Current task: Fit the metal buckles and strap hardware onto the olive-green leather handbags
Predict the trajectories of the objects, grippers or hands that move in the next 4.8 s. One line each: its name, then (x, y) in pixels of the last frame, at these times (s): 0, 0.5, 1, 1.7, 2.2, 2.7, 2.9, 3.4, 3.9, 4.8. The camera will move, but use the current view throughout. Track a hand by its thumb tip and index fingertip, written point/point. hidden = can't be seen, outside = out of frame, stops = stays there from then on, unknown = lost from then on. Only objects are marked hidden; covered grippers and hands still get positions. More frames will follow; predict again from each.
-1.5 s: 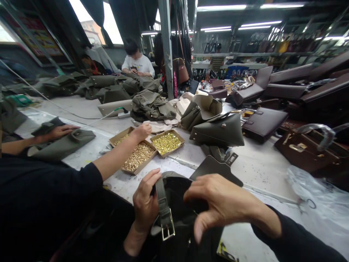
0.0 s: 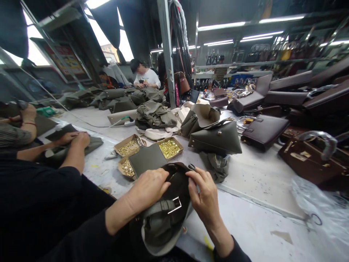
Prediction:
olive-green leather handbag with buckle strap: (164, 210) (164, 210) (166, 198) (169, 206) (170, 209) (166, 209) (163, 210) (158, 206) (153, 202) (144, 202)
left hand: (168, 183)/(168, 180) (181, 181)/(177, 183) (173, 198)/(170, 209) (175, 180)/(173, 190) (180, 183)/(183, 181) (170, 180)/(172, 181) (170, 177)/(172, 181) (160, 183)/(162, 189) (168, 185)/(172, 185) (174, 186)/(178, 185)
right hand: (192, 180)/(187, 175) (197, 180)/(185, 174) (185, 185)/(183, 178) (187, 186)/(181, 181) (187, 186)/(180, 182) (186, 178)/(176, 173) (182, 178)/(170, 175) (183, 174)/(181, 177) (187, 167)/(183, 169) (165, 154)/(168, 153)

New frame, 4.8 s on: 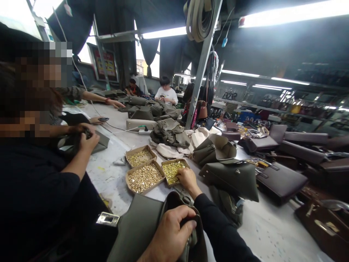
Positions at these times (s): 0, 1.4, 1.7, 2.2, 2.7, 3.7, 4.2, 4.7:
olive-green leather handbag with buckle strap: (158, 234) (180, 251) (184, 250) (186, 251) (188, 250) (181, 246) (176, 251) (181, 248)
left hand: (194, 223)/(198, 225) (195, 213)/(194, 214) (197, 215)/(195, 213) (199, 217)/(198, 214) (198, 217)/(200, 216) (176, 204)/(178, 200) (172, 210)/(183, 193) (189, 206)/(197, 200)
right hand: (175, 175)/(178, 176) (201, 213)/(202, 216) (202, 215)/(202, 216) (203, 217)/(203, 217) (204, 217)/(204, 218) (187, 234)/(188, 239) (196, 217)/(196, 221) (199, 214)/(198, 218)

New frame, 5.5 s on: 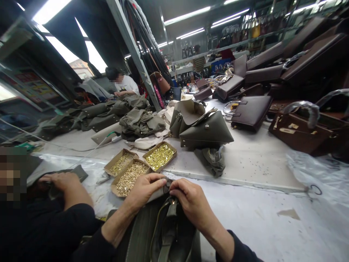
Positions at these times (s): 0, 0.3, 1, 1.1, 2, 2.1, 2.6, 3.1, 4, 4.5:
right hand: (172, 192)/(170, 195) (171, 192)/(167, 194) (173, 189)/(170, 192) (173, 189)/(170, 192) (172, 188)/(171, 192) (172, 188)/(171, 192) (173, 186)/(172, 188) (174, 185)/(174, 191) (174, 183)/(173, 187) (174, 183)/(175, 187)

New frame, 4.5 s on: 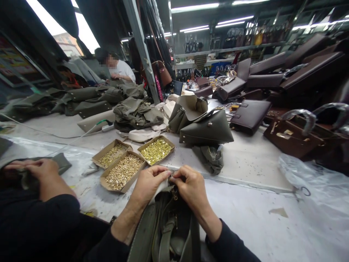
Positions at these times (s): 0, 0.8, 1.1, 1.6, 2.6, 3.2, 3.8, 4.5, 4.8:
left hand: (172, 172)/(170, 172) (174, 176)/(169, 169) (171, 176)/(168, 169) (170, 176)/(171, 167) (166, 177)/(163, 168) (168, 176)/(164, 167) (164, 177)/(165, 168) (159, 175)/(164, 166) (163, 174)/(164, 167)
right hand: (174, 178)/(175, 182) (174, 186)/(176, 185) (170, 192)/(173, 187) (174, 185)/(176, 186) (169, 177)/(163, 168) (168, 179)/(165, 169) (169, 180)/(165, 169) (167, 175)/(163, 168) (164, 171)/(163, 171)

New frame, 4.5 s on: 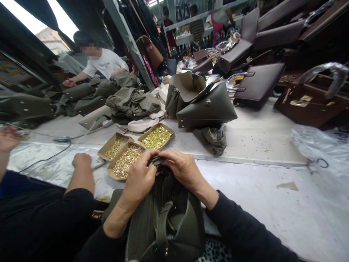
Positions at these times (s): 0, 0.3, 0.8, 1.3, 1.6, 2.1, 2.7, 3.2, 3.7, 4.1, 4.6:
olive-green leather handbag with buckle strap: (165, 215) (165, 214) (164, 217) (159, 214) (157, 216) (158, 216) (159, 216) (159, 215) (161, 209) (162, 202) (159, 199)
left hand: (156, 164)/(160, 154) (159, 162)/(161, 155) (157, 165)/(158, 155) (158, 166)/(158, 156) (158, 168)/(159, 158) (158, 165)/(161, 157) (156, 165)/(157, 158) (156, 165)/(157, 158) (158, 159)/(159, 158) (158, 158)/(156, 158) (156, 158)/(156, 160)
right hand: (164, 162)/(158, 156) (161, 159)/(160, 159) (164, 161)/(159, 156) (160, 162)/(163, 164) (161, 165)/(163, 163) (163, 163)/(165, 160) (161, 164)/(164, 162) (160, 164)/(159, 157) (159, 165)/(158, 158) (159, 167)/(158, 160) (160, 169)/(159, 165)

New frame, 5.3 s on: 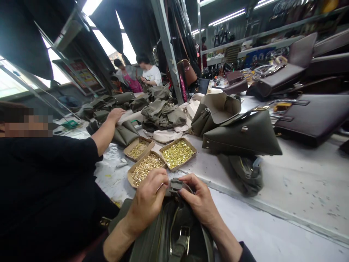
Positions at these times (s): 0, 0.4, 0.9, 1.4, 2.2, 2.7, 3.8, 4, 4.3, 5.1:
olive-green leather handbag with buckle strap: (170, 233) (171, 236) (171, 235) (173, 239) (173, 236) (172, 237) (173, 240) (174, 243) (169, 256) outside
left hand: (164, 184)/(169, 188) (163, 186)/(167, 190) (170, 190)/(168, 197) (169, 189)/(170, 188) (168, 184)/(170, 187) (168, 186)/(168, 188) (171, 188)/(174, 180) (169, 191)/(172, 183) (168, 213)/(169, 206) (164, 228)/(164, 222)
right hand: (179, 190)/(178, 185) (179, 191)/(179, 187) (178, 187)/(179, 183) (177, 187)/(179, 183) (178, 188)/(177, 186) (178, 189)/(179, 183) (179, 188)/(179, 178) (178, 191)/(175, 182) (179, 213)/(171, 214) (178, 230)/(166, 231)

